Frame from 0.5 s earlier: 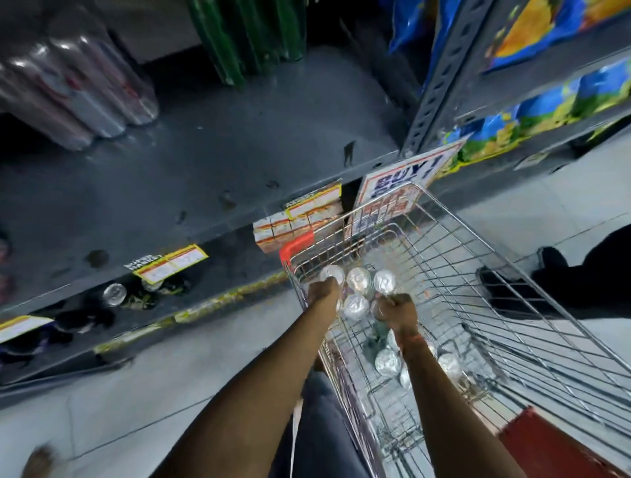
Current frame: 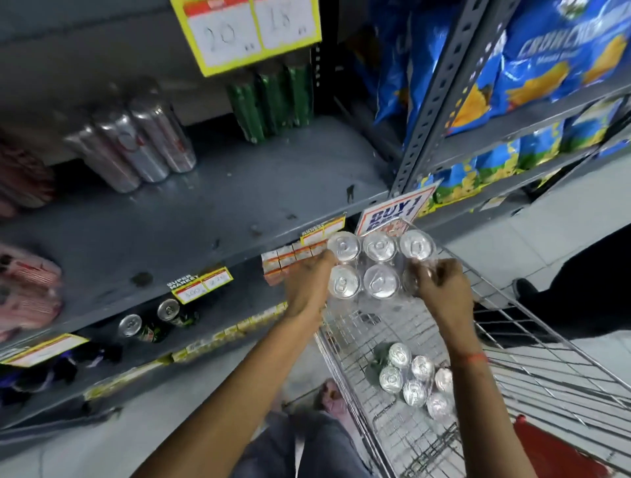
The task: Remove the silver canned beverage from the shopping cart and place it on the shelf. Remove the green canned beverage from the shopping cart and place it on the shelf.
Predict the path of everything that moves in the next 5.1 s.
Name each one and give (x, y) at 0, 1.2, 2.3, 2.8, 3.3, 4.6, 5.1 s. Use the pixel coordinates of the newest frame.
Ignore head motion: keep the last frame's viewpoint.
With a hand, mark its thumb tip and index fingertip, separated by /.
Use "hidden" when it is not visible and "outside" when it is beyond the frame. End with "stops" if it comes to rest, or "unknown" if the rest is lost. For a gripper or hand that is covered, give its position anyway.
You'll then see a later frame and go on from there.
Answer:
silver Diet Coke can six-pack: (380, 269) (192, 213) (133, 233) stops
green can six-pack: (412, 379) (412, 379) (421, 378) (417, 364) (383, 229) (327, 159) (329, 158)
left hand: (335, 255)/(339, 264) (63, 236)/(72, 230) (400, 372)/(391, 357) (407, 372)/(401, 359) (347, 243)/(355, 241) (320, 206)/(297, 207) (321, 205)/(299, 207)
right hand: (413, 259)/(430, 271) (150, 169)/(168, 175) (417, 405)/(427, 407) (434, 370)/(433, 377) (412, 213)/(426, 231) (376, 167)/(358, 167) (378, 165)/(362, 158)

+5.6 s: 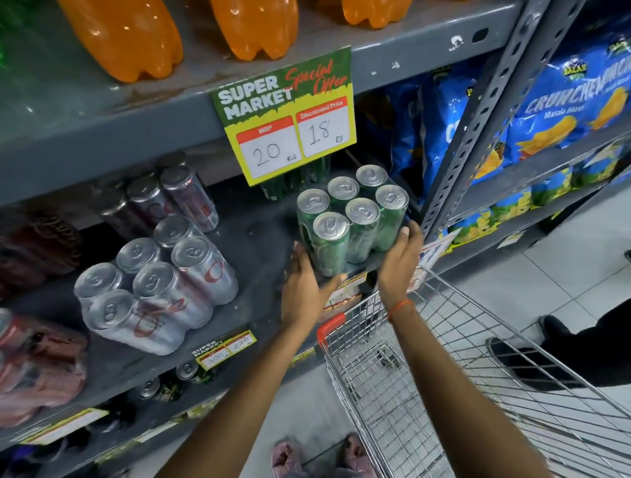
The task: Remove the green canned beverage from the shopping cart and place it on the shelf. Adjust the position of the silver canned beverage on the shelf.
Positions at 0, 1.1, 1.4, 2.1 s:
silver Diet Coke can six-pack: (156, 286) (221, 269) (220, 271) (228, 269)
left hand: (343, 275)/(298, 245) (178, 342)/(157, 331) stops
right hand: (402, 229)/(401, 222) (218, 315)/(234, 291) (219, 319)/(233, 293) (216, 321)/(235, 295)

